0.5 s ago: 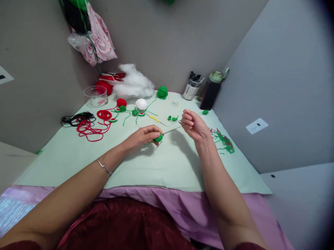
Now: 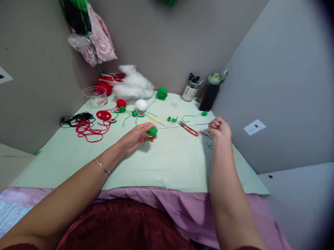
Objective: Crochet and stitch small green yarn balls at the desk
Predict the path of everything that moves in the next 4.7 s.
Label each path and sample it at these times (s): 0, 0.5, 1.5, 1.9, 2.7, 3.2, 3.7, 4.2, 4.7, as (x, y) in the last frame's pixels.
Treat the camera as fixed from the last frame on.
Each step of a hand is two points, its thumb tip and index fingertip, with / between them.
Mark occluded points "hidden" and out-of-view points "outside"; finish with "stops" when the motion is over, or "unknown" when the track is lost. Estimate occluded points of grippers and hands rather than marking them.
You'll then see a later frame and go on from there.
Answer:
small green crocheted ball: (152, 131) (157, 131) (156, 126) (149, 119) (151, 121) stops
sewing needle with black thread: (205, 132) (164, 128) (161, 135) (166, 124) (157, 130) stops
left hand: (155, 124)/(155, 131) (159, 130)/(163, 130) (158, 132)/(154, 125) (152, 125)/(147, 117) (154, 126)/(148, 120) (154, 126)/(147, 121) (154, 126)/(147, 121) (155, 126)/(148, 123) (154, 126)/(151, 119)
right hand: (218, 107)/(218, 119) (163, 124)/(159, 128) (159, 133)/(156, 140) (171, 120)/(165, 123) (157, 130)/(158, 132) stops

